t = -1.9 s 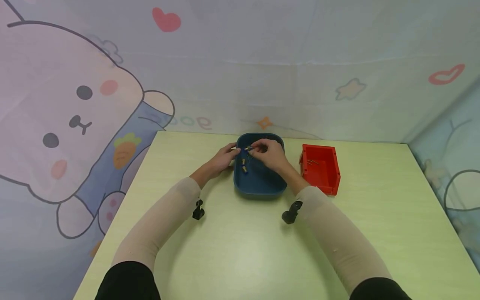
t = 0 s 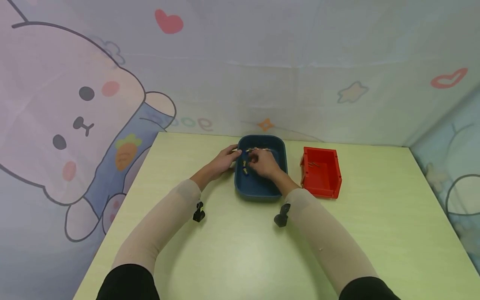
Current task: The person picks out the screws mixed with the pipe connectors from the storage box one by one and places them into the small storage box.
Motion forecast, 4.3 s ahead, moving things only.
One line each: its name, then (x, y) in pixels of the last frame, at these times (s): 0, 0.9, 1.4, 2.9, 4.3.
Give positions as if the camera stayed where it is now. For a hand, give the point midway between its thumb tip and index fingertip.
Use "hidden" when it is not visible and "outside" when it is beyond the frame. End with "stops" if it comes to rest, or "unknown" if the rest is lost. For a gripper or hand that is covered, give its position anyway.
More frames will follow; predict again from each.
small thin metal screw: hidden hidden (252, 164) (251, 158) (263, 159)
right hand: (247, 160) (249, 164) (251, 165) (250, 161) (261, 161)

